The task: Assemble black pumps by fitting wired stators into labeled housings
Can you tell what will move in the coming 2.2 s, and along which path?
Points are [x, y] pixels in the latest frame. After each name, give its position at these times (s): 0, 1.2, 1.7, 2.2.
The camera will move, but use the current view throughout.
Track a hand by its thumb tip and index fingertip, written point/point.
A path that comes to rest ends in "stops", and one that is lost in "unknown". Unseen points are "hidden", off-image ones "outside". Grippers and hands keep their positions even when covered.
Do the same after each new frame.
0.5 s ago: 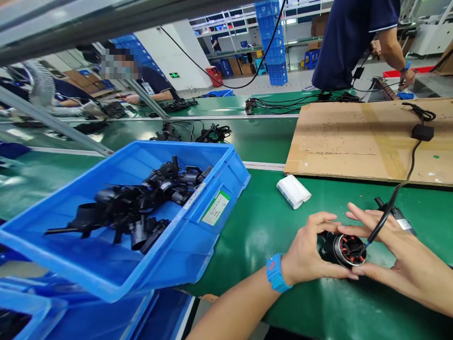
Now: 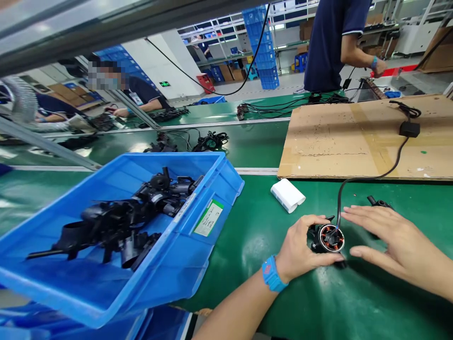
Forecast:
black pump housing: [323, 240] hidden hidden [336, 247]
copper-wound stator with cable and adapter: [331, 238] hidden outside outside

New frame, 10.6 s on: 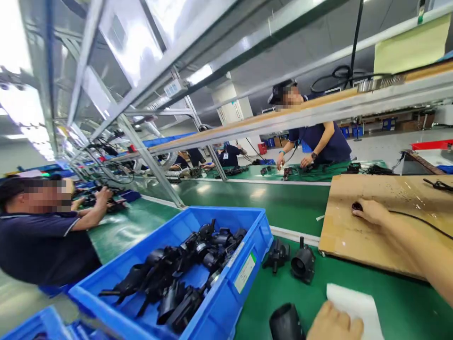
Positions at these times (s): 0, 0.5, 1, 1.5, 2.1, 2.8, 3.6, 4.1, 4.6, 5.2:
white label roll: [354, 310] [372, 314] [361, 283] [358, 275] [355, 279] [362, 284] stops
copper-wound stator with cable and adapter: [357, 208] [367, 229] stops
black pump housing: [286, 323] [286, 323] [286, 323] [286, 323] [286, 323] [286, 323] outside outside outside outside
left hand: outside/[359, 334] outside/[387, 339] [368, 325]/[352, 275] [357, 295]/[351, 271] [359, 290]/[351, 285] [357, 286]/[347, 269] outside/[361, 318] outside/[356, 300] outside/[379, 334] outside
right hand: [353, 209]/[356, 205] outside/[401, 330] [372, 310]/[369, 285] [369, 294]/[366, 275] [367, 291]/[365, 290] [369, 285]/[370, 290] [402, 309]/[383, 312] unknown

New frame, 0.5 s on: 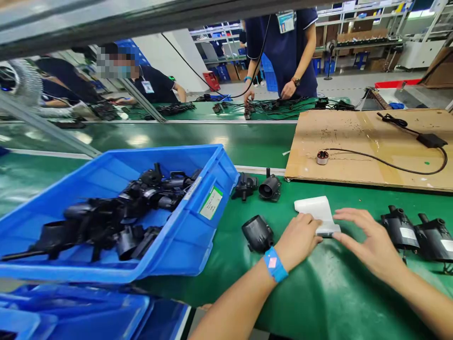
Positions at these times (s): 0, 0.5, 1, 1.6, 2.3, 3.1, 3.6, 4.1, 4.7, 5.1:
white label roll: [316, 215] [312, 199] [311, 194] [308, 197] [313, 198] stops
black pump housing: [258, 233] [258, 233] [258, 233] [258, 233] [258, 233] [330, 227] [343, 241] [359, 257] [352, 269] [347, 259]
left hand: [323, 242]/[324, 225] [313, 220]/[306, 193] [308, 206]/[306, 191] [310, 202]/[305, 200] [309, 199]/[302, 190] [340, 243]/[310, 214] [334, 252]/[307, 204] [345, 285]/[322, 219] [348, 325]/[337, 237] [353, 320]/[312, 214]
right hand: [337, 230]/[335, 216] [318, 212]/[318, 198] [317, 203]/[316, 192] [316, 201]/[315, 201] [318, 197]/[317, 201] [340, 201]/[326, 208] unknown

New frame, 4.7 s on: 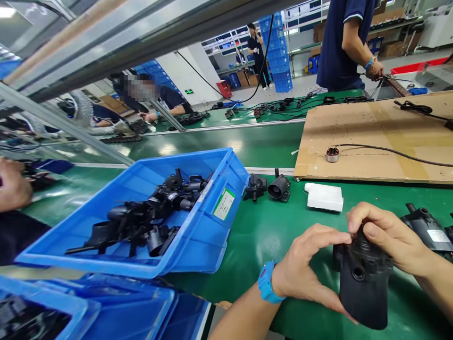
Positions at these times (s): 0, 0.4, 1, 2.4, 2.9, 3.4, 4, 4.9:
black pump housing: [365, 278] [358, 268] [374, 266] [327, 240] [339, 257] [342, 257] [343, 257] [332, 245]
small white label sticker: hidden hidden hidden [352, 231] [348, 260] [345, 263] [347, 264] [327, 246]
left hand: [363, 338]/[348, 240] [369, 333]/[318, 215] [308, 309]/[269, 200] [329, 249]/[315, 204] [343, 292]/[335, 250] [341, 292]/[338, 267] [340, 291]/[339, 272] [341, 278]/[333, 228]
right hand: [362, 226]/[351, 236] [356, 221]/[347, 229] [357, 219]/[353, 231] [359, 232]/[359, 221] [353, 253]/[362, 241] [350, 257]/[362, 248] [354, 256]/[367, 246] [327, 153]/[332, 147]

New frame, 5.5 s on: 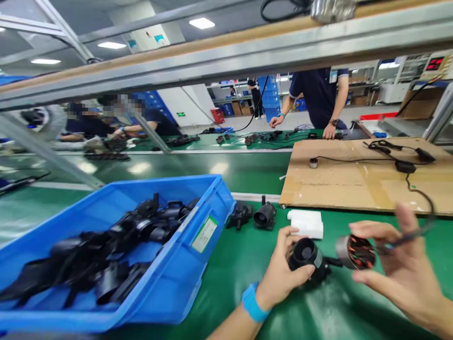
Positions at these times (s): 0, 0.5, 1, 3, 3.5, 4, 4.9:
copper-wound stator with cable and adapter: [355, 252] [350, 290] [350, 288] hidden hidden hidden hidden
black pump housing: [308, 261] [333, 288] [340, 287] [330, 301] stops
black pump housing: [265, 215] [265, 215] [265, 215] [265, 215] [263, 218] [318, 233] [337, 270]
small white label sticker: [318, 259] hidden hidden [336, 294] stops
left hand: [314, 273]/[299, 234] [350, 330]/[355, 253] [357, 331]/[347, 255] [334, 281]/[323, 257] [269, 220]/[258, 216] [299, 231]/[310, 234] [339, 312]/[312, 267]
right hand: [355, 265]/[393, 206] [355, 305]/[357, 235] [353, 312]/[344, 249] unknown

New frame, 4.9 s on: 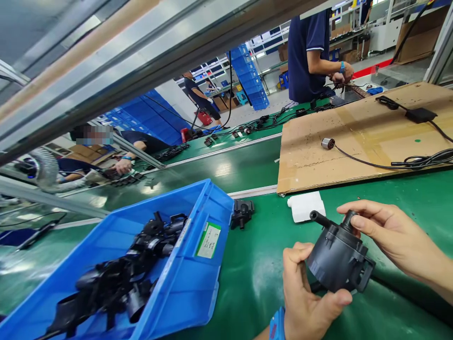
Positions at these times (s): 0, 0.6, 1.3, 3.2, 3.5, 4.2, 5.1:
black pump housing: [338, 257] [342, 262] [344, 262] [368, 232] [356, 245] [358, 253] hidden
left hand: [343, 306]/[312, 258] [368, 325]/[317, 266] [362, 296]/[325, 280] [300, 267]/[320, 250] [297, 261]/[317, 249] stops
right hand: [348, 220]/[336, 211] [349, 225]/[336, 214] [352, 226]/[335, 209] [356, 214]/[350, 230] [350, 210]/[345, 224] [352, 212]/[346, 229] unknown

